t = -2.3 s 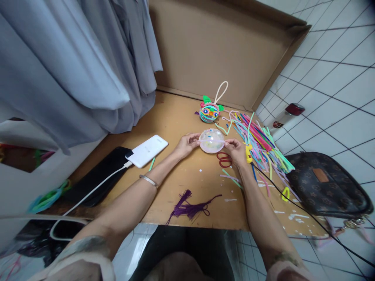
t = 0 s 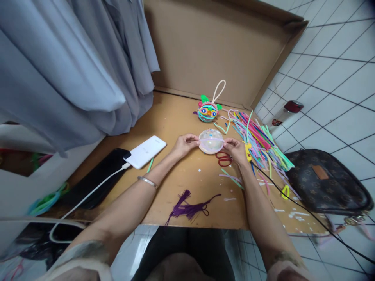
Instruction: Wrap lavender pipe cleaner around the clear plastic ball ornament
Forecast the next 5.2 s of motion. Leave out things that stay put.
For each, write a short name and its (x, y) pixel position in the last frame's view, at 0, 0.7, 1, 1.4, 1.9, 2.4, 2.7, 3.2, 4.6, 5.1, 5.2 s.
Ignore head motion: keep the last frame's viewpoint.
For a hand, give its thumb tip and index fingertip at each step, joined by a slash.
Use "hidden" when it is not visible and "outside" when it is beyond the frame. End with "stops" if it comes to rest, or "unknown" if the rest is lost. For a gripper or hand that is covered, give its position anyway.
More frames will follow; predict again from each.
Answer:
left hand: (202, 143)/(198, 141) (198, 139)/(198, 142) (197, 138)/(197, 142) (196, 139)/(197, 141) (194, 140)/(194, 141) (195, 141)/(195, 142) (197, 141)/(198, 142) (197, 140)/(199, 141) (208, 147)/(205, 148) (203, 144)/(204, 144) (203, 144)/(203, 144)

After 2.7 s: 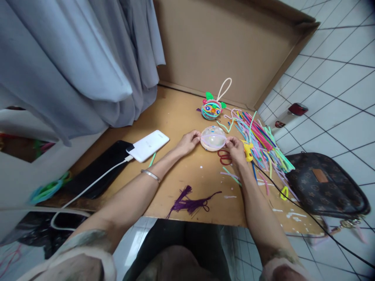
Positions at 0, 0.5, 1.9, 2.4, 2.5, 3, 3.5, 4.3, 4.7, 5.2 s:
left hand: (200, 138)/(201, 139) (200, 137)/(202, 138) (212, 144)/(208, 145) (207, 141)/(207, 142) (206, 141)/(206, 141) (207, 143)/(203, 142) (207, 140)/(204, 140) (206, 137)/(205, 137) (204, 135)/(203, 136) (203, 132)/(200, 137)

